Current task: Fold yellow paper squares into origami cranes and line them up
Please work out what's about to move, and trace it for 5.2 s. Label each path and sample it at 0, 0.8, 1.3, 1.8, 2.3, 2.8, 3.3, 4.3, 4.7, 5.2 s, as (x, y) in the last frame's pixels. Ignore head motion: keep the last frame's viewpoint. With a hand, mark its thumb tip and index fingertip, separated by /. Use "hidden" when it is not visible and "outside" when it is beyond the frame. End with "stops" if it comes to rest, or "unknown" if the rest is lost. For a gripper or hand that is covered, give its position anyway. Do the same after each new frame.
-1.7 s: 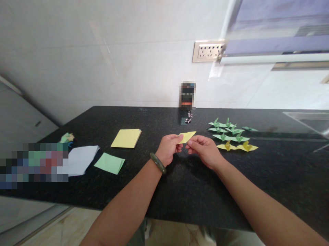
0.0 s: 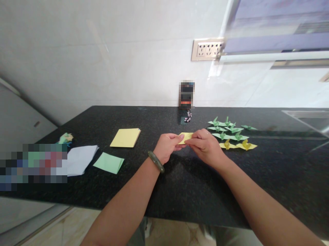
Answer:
left hand: (187, 134)/(186, 141) (189, 139)/(188, 144) (193, 144)/(189, 145) (189, 141)/(189, 141) (188, 142)/(187, 136) (189, 142)/(188, 133) (184, 135)/(188, 137) (186, 136)/(186, 139) (187, 138)/(188, 138) (184, 139)/(185, 138)
right hand: (190, 143)/(184, 144) (189, 143)/(188, 147) (190, 142)/(190, 146) (191, 139)/(189, 141) (189, 141)/(194, 125) (193, 137)/(195, 125) (192, 140)/(188, 142) (191, 136)/(192, 138) (190, 137)/(193, 142) (190, 146)/(185, 146)

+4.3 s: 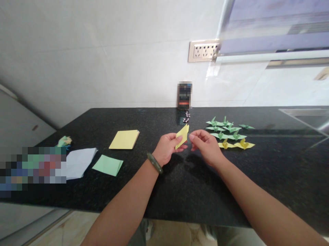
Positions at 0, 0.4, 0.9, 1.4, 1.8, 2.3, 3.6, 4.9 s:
partly folded yellow origami paper: (182, 136) (185, 139) (183, 141) (183, 143) (183, 143) (186, 145) (188, 142) (187, 137)
left hand: (185, 137)/(184, 140) (185, 138)/(186, 138) (183, 140)/(183, 139) (184, 140)/(185, 140) (186, 142)/(187, 142) (186, 143)/(187, 144) (192, 149)/(192, 142) (186, 140)/(186, 142)
right hand: (189, 137)/(190, 138) (188, 138)/(192, 142) (188, 147)/(184, 147) (188, 145)/(185, 148) (187, 145)/(187, 149) (187, 146)/(190, 143) (189, 145)/(189, 133) (186, 141)/(189, 145)

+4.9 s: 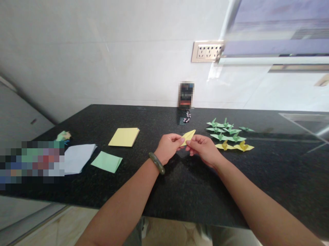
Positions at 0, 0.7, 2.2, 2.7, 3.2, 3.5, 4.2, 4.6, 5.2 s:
right hand: (186, 141)/(189, 145) (187, 141)/(193, 126) (186, 143)/(187, 146) (188, 142)/(187, 145) (188, 142)/(188, 145) (188, 142)/(187, 146) (189, 142)/(188, 145) (187, 141)/(191, 133) (190, 140)/(190, 130)

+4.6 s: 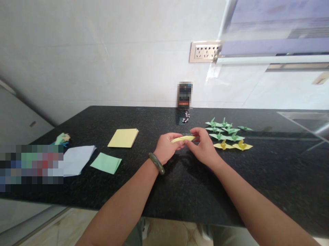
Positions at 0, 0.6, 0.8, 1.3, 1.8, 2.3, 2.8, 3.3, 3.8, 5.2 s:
left hand: (186, 143)/(184, 137) (187, 143)/(185, 137) (188, 142)/(186, 143) (191, 142)/(189, 144) (185, 139)/(186, 141) (184, 139)/(185, 142) (184, 138)/(185, 141) (186, 139)/(185, 139) (186, 140)/(187, 138) (185, 139)/(182, 139)
right hand: (186, 141)/(190, 133) (189, 140)/(189, 130) (188, 141)/(187, 132) (186, 139)/(188, 142) (186, 139)/(187, 141) (183, 140)/(184, 144) (183, 139)/(187, 145) (185, 138)/(186, 141) (187, 138)/(189, 138) (186, 139)/(186, 142)

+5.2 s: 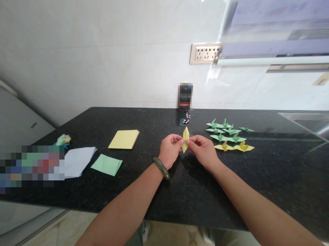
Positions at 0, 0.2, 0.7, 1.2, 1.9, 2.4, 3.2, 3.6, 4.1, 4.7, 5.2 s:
partly folded yellow origami paper: (186, 139) (186, 140) (185, 138) (184, 137) (183, 137) (183, 136) (182, 135) (181, 134) (180, 135) (184, 134) (183, 136)
left hand: (186, 140)/(183, 140) (187, 141)/(183, 142) (185, 140)/(185, 141) (187, 143)/(185, 144) (186, 141)/(185, 142) (186, 142)/(185, 142) (184, 142)/(184, 143) (184, 140)/(184, 140) (183, 134)/(181, 138) (187, 138)/(185, 138) (186, 139)/(185, 140)

